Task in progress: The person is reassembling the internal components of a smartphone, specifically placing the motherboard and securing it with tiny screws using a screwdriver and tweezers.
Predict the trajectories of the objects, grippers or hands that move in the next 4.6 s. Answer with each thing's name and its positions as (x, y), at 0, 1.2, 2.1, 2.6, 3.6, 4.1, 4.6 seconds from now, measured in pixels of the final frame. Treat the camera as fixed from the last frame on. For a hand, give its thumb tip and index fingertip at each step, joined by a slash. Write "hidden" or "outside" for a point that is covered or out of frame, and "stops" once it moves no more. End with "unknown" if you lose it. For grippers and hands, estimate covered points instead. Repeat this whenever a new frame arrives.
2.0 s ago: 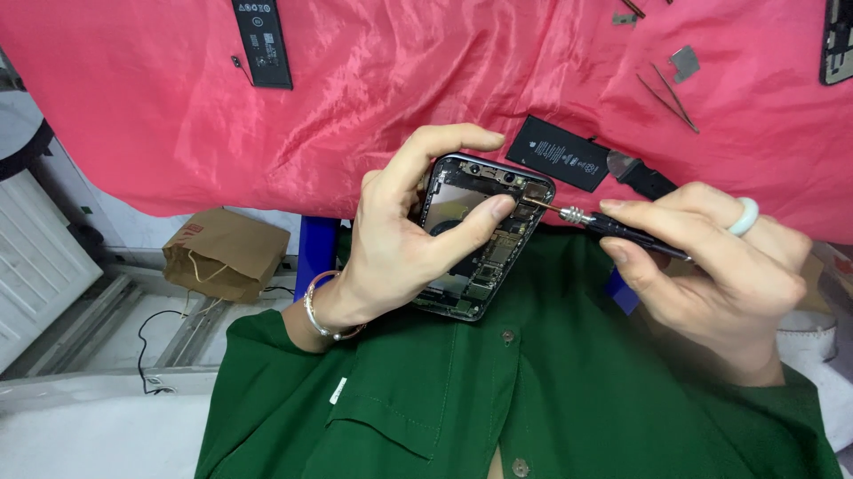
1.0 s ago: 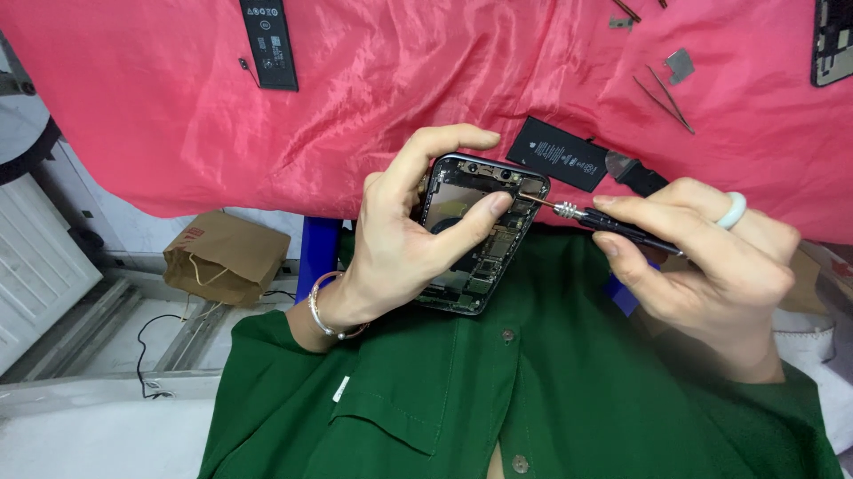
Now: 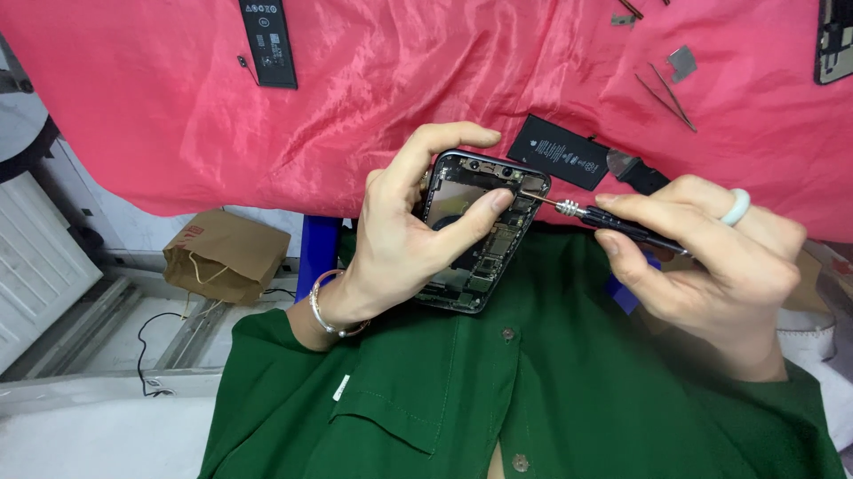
left hand: (507, 195)/(488, 138) (507, 199)/(489, 143) (507, 203)/(487, 152) (507, 204)/(487, 153) stops

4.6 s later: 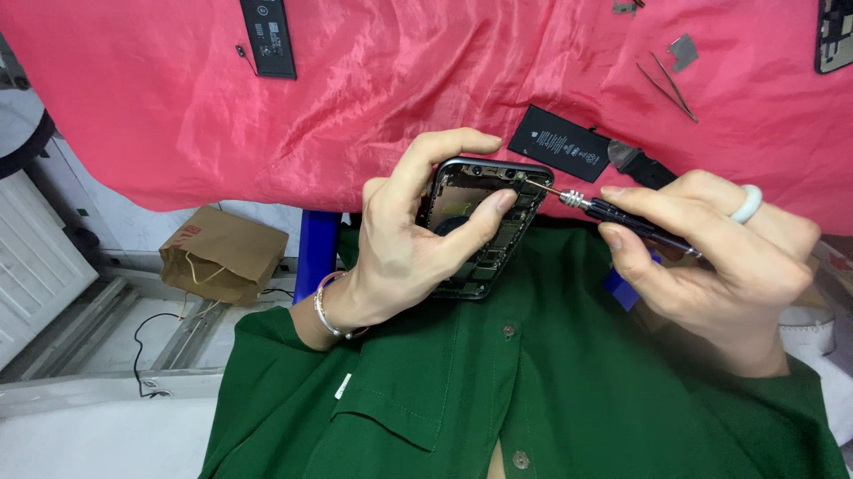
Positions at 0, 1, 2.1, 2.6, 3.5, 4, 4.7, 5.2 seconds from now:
opened smartphone chassis: (481, 228) (481, 226) (482, 227) (483, 228) (481, 228) (481, 228) (489, 236) (485, 245)
black precision screwdriver: (612, 214) (610, 214) (608, 217) (612, 217) (609, 217) (610, 219) (634, 214) (663, 234)
left hand: (508, 195)/(488, 145) (504, 194)/(485, 145) (504, 195)/(485, 148) (507, 194)/(488, 150) (507, 195)/(487, 149) (507, 194)/(487, 148) (520, 189)/(503, 138) (523, 186)/(507, 140)
right hand: (603, 206)/(614, 188) (601, 210)/(612, 192) (599, 212)/(609, 192) (605, 209)/(613, 193) (603, 212)/(608, 197) (602, 214)/(610, 196) (622, 213)/(630, 185) (649, 225)/(660, 209)

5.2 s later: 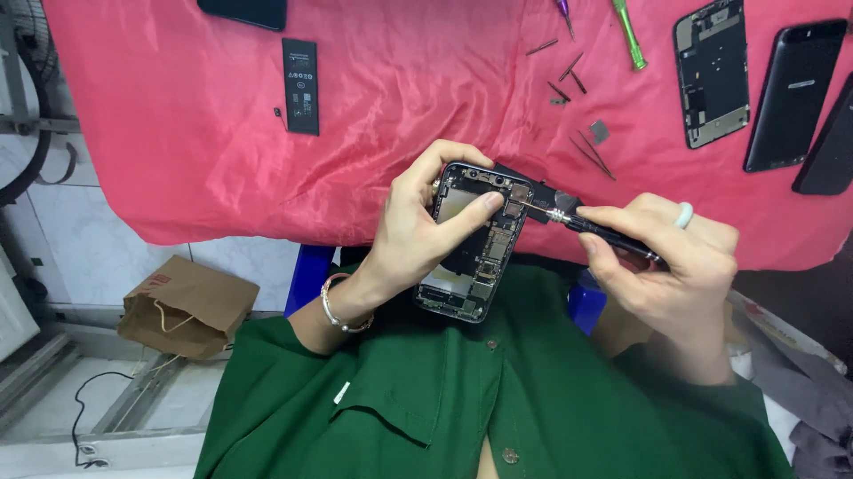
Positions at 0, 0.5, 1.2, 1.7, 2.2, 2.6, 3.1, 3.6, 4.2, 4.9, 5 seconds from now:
black precision screwdriver: (590, 230) (579, 229) (573, 224) (566, 219) (561, 217) (563, 219) (542, 223) (536, 227) (529, 231) (520, 236) (519, 236)
left hand: (498, 198)/(486, 168) (494, 204)/(483, 172) (488, 201)/(477, 173) (486, 200)/(474, 171) (486, 200)/(474, 171) (476, 198)/(472, 171) (475, 202)/(477, 170) (474, 198)/(479, 171) (473, 203)/(477, 175) stops
right hand: (581, 225)/(587, 214) (568, 225)/(574, 212) (567, 220)/(569, 210) (558, 214)/(561, 202) (551, 215)/(556, 199) (555, 218)/(560, 202) (536, 222)/(544, 205) (529, 225)/(539, 207) (527, 234)/(535, 214) (518, 244)/(526, 219) (516, 243)/(526, 221)

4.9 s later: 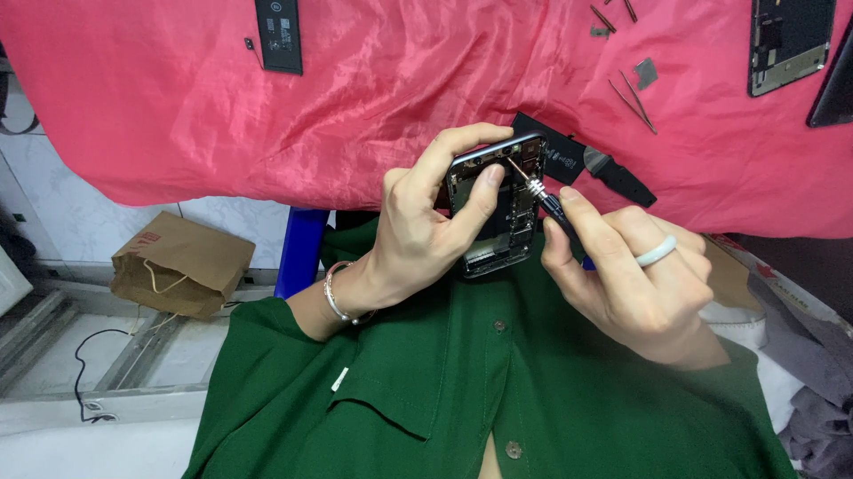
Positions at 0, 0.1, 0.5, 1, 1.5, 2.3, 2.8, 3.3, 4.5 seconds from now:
opened smartphone chassis: (496, 205) (496, 205) (496, 203) (494, 202) (495, 200) (496, 204) (497, 203) (531, 191) (536, 194)
black precision screwdriver: (554, 210) (554, 210) (551, 212) (541, 210) (539, 212) (541, 209) (627, 103) (608, 107) (608, 107)
metal tweezers: (636, 105) (636, 105) (636, 105) (636, 105) (636, 105) (636, 105) (636, 105) hidden (598, 158)
left hand: (498, 175)/(501, 135) (498, 174)/(502, 136) (499, 175)/(503, 137) (499, 178)/(501, 138) (500, 176)/(502, 136) (501, 173)/(501, 135) (499, 156)/(503, 118) (532, 137)/(537, 100) (541, 161)/(546, 121)
right hand: (552, 220)/(564, 189) (550, 220)/(564, 193) (547, 221)/(562, 193) (547, 216)/(551, 197) (538, 229)/(554, 196) (544, 227)/(556, 194) (624, 101)/(634, 89) (651, 90)/(647, 82) (601, 164)/(604, 146)

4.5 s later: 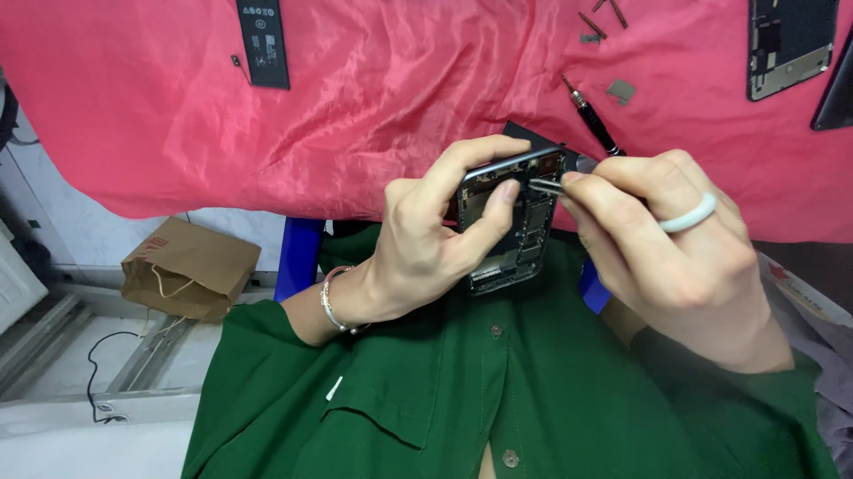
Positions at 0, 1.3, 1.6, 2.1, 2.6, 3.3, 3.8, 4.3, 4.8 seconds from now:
metal tweezers: (562, 189) (531, 183) (530, 185) (531, 187) (534, 192) (536, 201) stops
left hand: (512, 188)/(516, 148) (503, 191)/(507, 149) (502, 190)/(505, 151) (502, 195)/(506, 158) (506, 200)/(512, 162) (513, 206)/(517, 167) stops
right hand: (570, 191)/(572, 174) (562, 179)/(550, 175) (552, 174)/(548, 174) (566, 176)/(548, 175) (570, 183)/(548, 182) (572, 189)/(554, 193) (573, 194)/(557, 195) (575, 200)/(553, 192) (574, 202)/(557, 195)

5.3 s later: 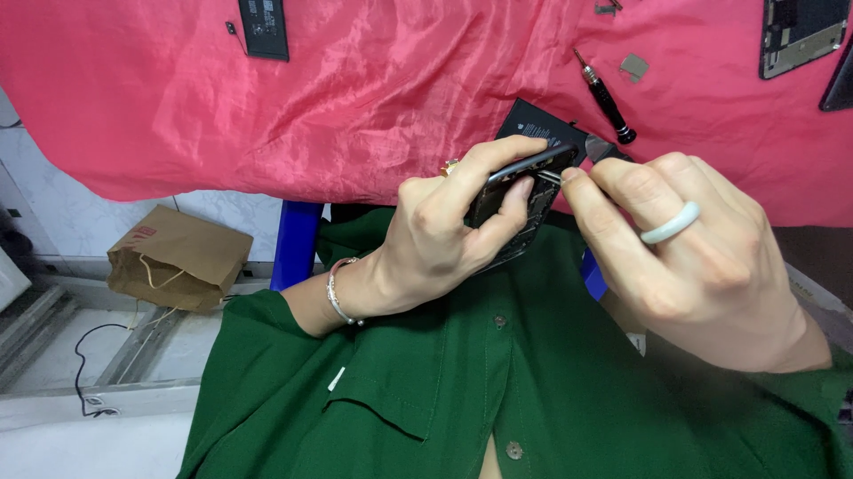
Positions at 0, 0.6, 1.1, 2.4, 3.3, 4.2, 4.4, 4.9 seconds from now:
opened smartphone chassis: (517, 206) (517, 208) (516, 208) (515, 208) (532, 226) (529, 226) (527, 229) (524, 231)
metal tweezers: (557, 178) (554, 177) (552, 177) (555, 180) (620, 192) (611, 191) stops
right hand: (595, 181)/(574, 172) (597, 175)/(572, 171) (594, 177)/(573, 174) (585, 180)/(576, 175) (598, 186)/(608, 172) (596, 179)/(606, 173) stops

